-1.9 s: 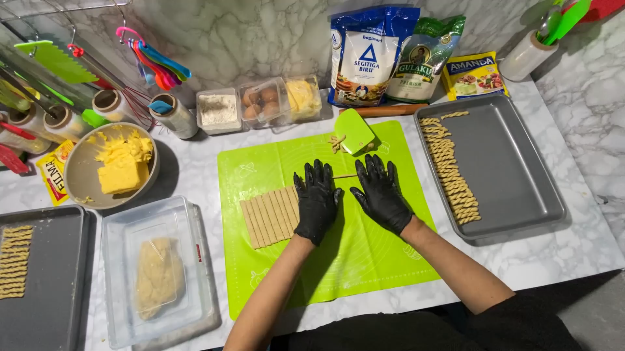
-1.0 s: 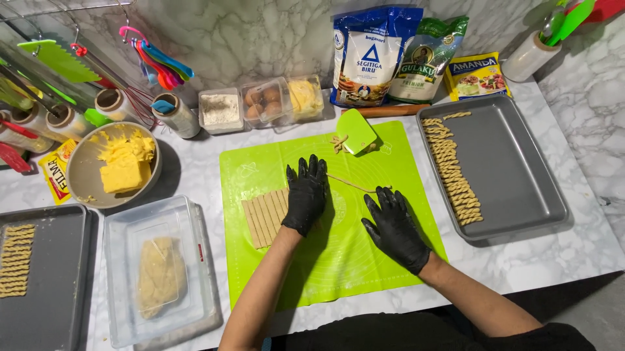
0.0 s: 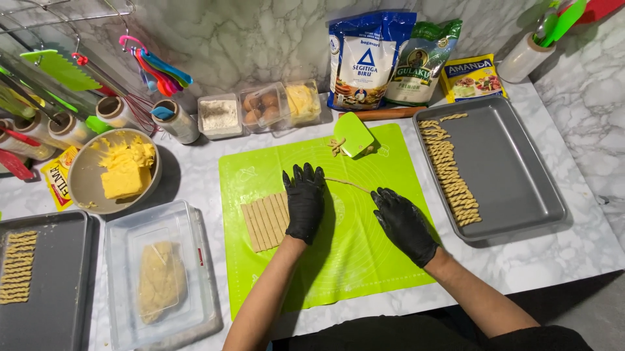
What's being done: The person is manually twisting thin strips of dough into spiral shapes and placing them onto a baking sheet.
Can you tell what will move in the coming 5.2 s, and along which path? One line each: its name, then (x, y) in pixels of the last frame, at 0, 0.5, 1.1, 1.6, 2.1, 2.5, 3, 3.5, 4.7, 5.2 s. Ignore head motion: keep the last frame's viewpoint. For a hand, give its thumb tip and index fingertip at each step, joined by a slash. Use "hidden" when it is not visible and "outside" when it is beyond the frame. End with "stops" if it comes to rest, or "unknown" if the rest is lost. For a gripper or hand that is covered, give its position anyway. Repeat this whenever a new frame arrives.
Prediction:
thin dough strip: (349, 183) (355, 182) (351, 185) (354, 183) (354, 183) (351, 174) (329, 172) (328, 182) (337, 178) (350, 181)
left hand: (321, 188)/(320, 167) (320, 198)/(323, 183) (314, 182)/(319, 176) (334, 205)/(324, 185) (322, 180)/(320, 175) (346, 178)/(351, 171) (329, 169)/(335, 165) (304, 174)/(319, 183) (324, 183)/(328, 173) (337, 193)/(336, 191)
right hand: (378, 213)/(372, 195) (381, 183)/(382, 161) (382, 195)/(380, 189) (384, 205)/(378, 190) (387, 187)/(385, 178) (350, 177)/(348, 161) (328, 196)/(328, 164) (339, 180)/(333, 172) (348, 179)/(345, 168) (358, 156)/(364, 151)

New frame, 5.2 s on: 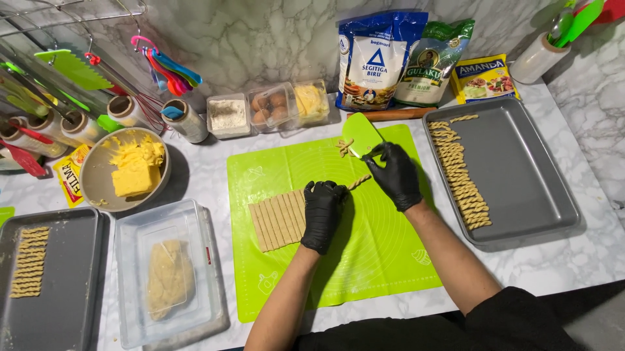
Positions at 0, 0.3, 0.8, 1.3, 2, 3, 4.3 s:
green plastic dough scraper: (361, 134) (358, 130) (371, 168) (357, 165) (356, 178) (394, 138) (373, 142)
left hand: (344, 195)/(343, 193) (343, 194)/(341, 193) (348, 192)/(347, 190) (345, 191)/(343, 192) (346, 186)/(339, 180) (358, 158)/(351, 142) (357, 190)/(351, 171)
right hand: (366, 158)/(372, 153) (360, 142)/(374, 117) (364, 176)/(367, 160) (353, 172)/(357, 159) (358, 174)/(356, 152) (409, 142)/(413, 134) (369, 174)/(369, 170)

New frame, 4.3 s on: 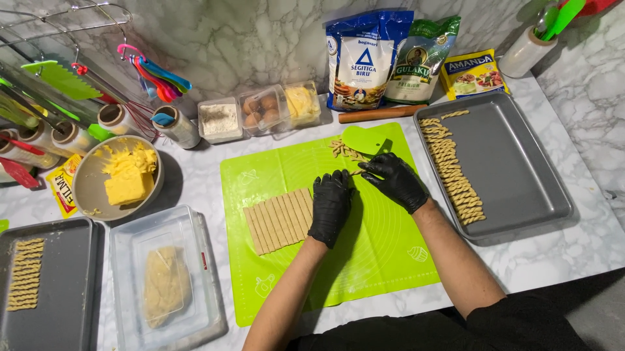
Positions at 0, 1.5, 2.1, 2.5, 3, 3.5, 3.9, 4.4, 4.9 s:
thin dough strip: (355, 174) (475, 226) stops
thin dough strip: hidden (315, 218) (315, 218) (316, 216) (313, 207) (326, 196) (338, 188) (344, 188) (346, 189)
left hand: (351, 189)/(345, 171) (264, 210)/(258, 197) (305, 194)/(303, 185) (306, 189)/(305, 184) (319, 197)/(314, 192) (314, 193)/(312, 187) (317, 197)/(321, 193) (317, 198)/(322, 193) (352, 197)/(338, 175)
right hand: (363, 173)/(363, 169) (495, 230)/(488, 214) (401, 218)/(399, 210) (336, 210)/(335, 203) (329, 204)/(325, 186) (339, 199)/(332, 185) (353, 185)/(348, 178) (365, 186)/(364, 181) (352, 200)/(345, 178)

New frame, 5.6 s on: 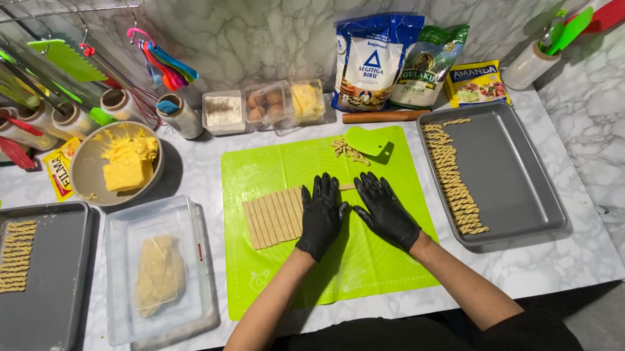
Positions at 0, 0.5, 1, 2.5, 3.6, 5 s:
left hand: (347, 203)/(335, 178) (345, 194)/(338, 168) (347, 209)/(344, 183) (344, 207)/(334, 180) (346, 205)/(342, 180) (338, 209)/(323, 183)
right hand: (354, 208)/(354, 180) (349, 200)/(348, 175) (352, 212)/(349, 186) (354, 208)/(355, 180) (351, 208)/(345, 182) (355, 221)/(362, 187)

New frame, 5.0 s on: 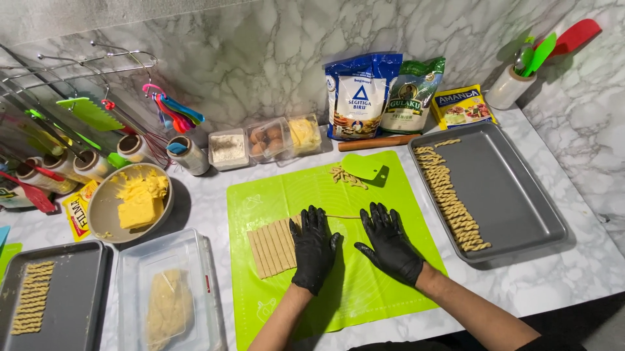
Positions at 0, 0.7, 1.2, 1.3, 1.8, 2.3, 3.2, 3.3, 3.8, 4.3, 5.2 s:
thin dough strip: (344, 216) (345, 215) (353, 205) (354, 205) (353, 208) (352, 207) (350, 210) (349, 209) (340, 209) (322, 205) (331, 206)
left hand: (339, 233)/(322, 209) (310, 214)/(314, 193) (312, 216)/(317, 203) (314, 227)/(318, 209) (321, 216)/(315, 194) (305, 213)/(310, 203) (320, 203)/(319, 200) (332, 202)/(331, 197) (341, 205)/(340, 199) (307, 198)/(313, 194) (316, 211)/(321, 201)
right hand: (356, 244)/(360, 211) (374, 242)/(369, 222) (386, 208)/(387, 200) (386, 211)/(386, 191) (387, 226)/(386, 216) (390, 207)/(392, 199) (382, 206)/(381, 197) (370, 200)/(371, 192) (339, 199)/(339, 185) (333, 216)/(330, 201) (344, 200)/(342, 191)

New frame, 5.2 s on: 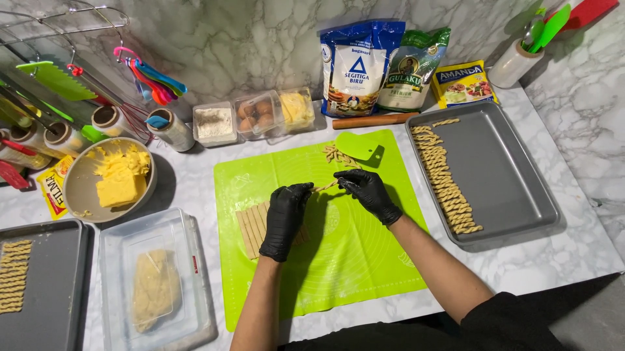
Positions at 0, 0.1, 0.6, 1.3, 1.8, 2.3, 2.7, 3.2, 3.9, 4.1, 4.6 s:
green plastic dough scraper: (358, 146) (358, 146) (358, 146) (358, 146) (358, 146) (358, 146) (358, 146) (358, 146) (358, 146) (359, 147) (347, 162)
thin dough strip: (324, 187) (326, 184) (321, 184) (322, 192) (322, 184) (324, 185) (321, 186) (324, 184) (343, 193) (345, 194) (339, 196)
left hand: (309, 192)/(314, 181) (309, 191)/(314, 179) (306, 189)/(305, 173) (322, 196)/(323, 184) (310, 189)/(311, 180) (312, 187)/(316, 180) (307, 192)/(309, 181) (309, 188)/(312, 185) (326, 202)/(326, 199) stops
right hand: (338, 180)/(336, 171) (337, 179)/(336, 167) (336, 184)/(333, 174) (321, 203)/(319, 182) (332, 187)/(330, 176) (335, 185)/(331, 175) (336, 183)/(331, 175) (337, 179)/(334, 171) (356, 186)/(357, 179) (362, 151)/(375, 131) (345, 163)/(351, 149)

